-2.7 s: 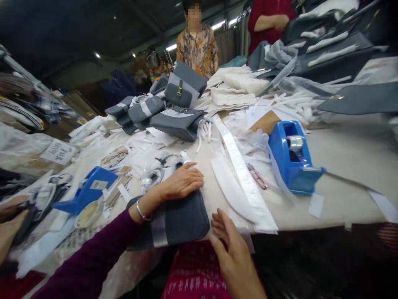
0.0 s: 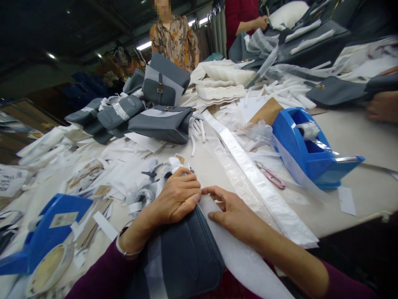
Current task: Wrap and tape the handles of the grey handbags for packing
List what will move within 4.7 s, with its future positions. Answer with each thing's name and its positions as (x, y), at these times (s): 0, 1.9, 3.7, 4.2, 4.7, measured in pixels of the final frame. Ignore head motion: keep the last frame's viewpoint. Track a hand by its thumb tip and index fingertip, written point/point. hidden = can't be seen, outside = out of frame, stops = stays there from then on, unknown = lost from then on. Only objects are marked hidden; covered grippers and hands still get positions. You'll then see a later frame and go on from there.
grey handbag with taped band: (174, 253) (144, 274) hidden (153, 274) (133, 288)
left hand: (200, 195)/(196, 207) (206, 214)/(199, 211) unknown
right hand: (214, 218)/(201, 196) (172, 212)/(174, 210) unknown

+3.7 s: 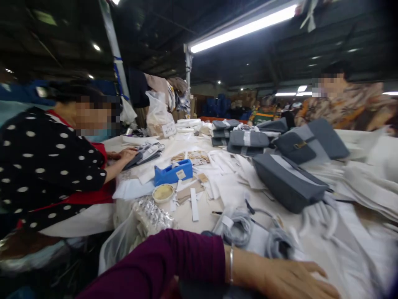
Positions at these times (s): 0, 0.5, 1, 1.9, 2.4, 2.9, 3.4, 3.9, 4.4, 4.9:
grey handbag with taped band: hidden outside outside (231, 256) (231, 257) (257, 250) (256, 241) (233, 285) (222, 289) outside
white foam strip: hidden hidden hidden hidden hidden hidden hidden (208, 185) (188, 282) (201, 282)

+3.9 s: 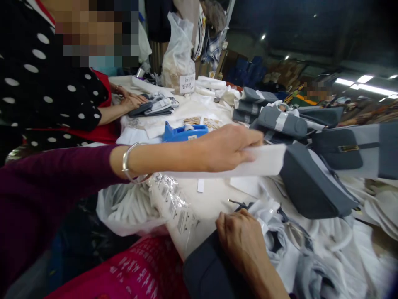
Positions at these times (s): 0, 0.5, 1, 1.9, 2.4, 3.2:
grey handbag with taped band: (233, 270) (224, 274) (229, 286) (229, 280) (230, 285) (234, 278)
white foam strip: (239, 164) (184, 248) (193, 245) (201, 235) (211, 229) (210, 228)
left hand: (256, 144)/(252, 153) (217, 227)/(228, 208) (235, 223)/(240, 212) (194, 245)/(194, 246) (209, 238)/(209, 235) (215, 263)/(208, 245)
right hand: (222, 215)/(224, 235) (225, 221)/(235, 245) (222, 218)/(226, 237) (215, 215)/(223, 232) (216, 214)/(219, 218) (215, 213)/(225, 227)

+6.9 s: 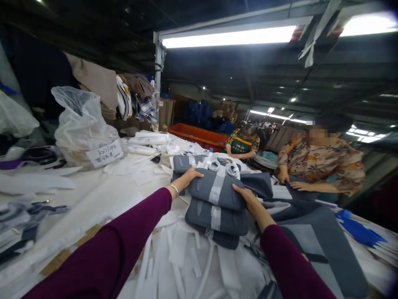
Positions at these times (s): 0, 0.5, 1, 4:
grey handbag with gold clasp: (271, 292) (271, 292) outside outside
grey handbag with gold clasp: (317, 249) (317, 249) (317, 249) (298, 238)
left hand: (204, 175)/(200, 169) (200, 200)/(195, 185) outside outside
right hand: (234, 184)/(234, 185) (265, 280)/(257, 255) unknown

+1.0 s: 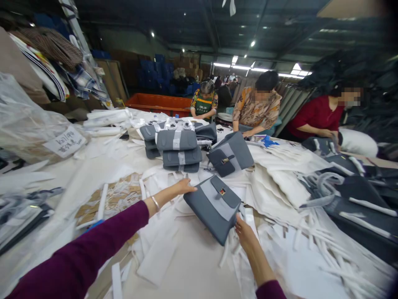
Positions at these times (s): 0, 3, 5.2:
grey handbag with gold clasp: (213, 206) (239, 201) hidden
grey handbag with wrapped handles: hidden (248, 130) (220, 148)
left hand: (197, 191)/(193, 184) (217, 180)/(216, 177) unknown

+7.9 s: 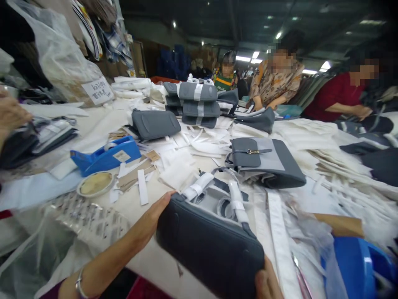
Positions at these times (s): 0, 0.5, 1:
grey handbag with gold clasp: (210, 241) outside (197, 295)
left hand: (169, 195)/(178, 192) (153, 245)/(167, 227) (164, 230)/(175, 224)
right hand: (254, 275)/(258, 247) outside/(268, 280) (213, 245)/(209, 245)

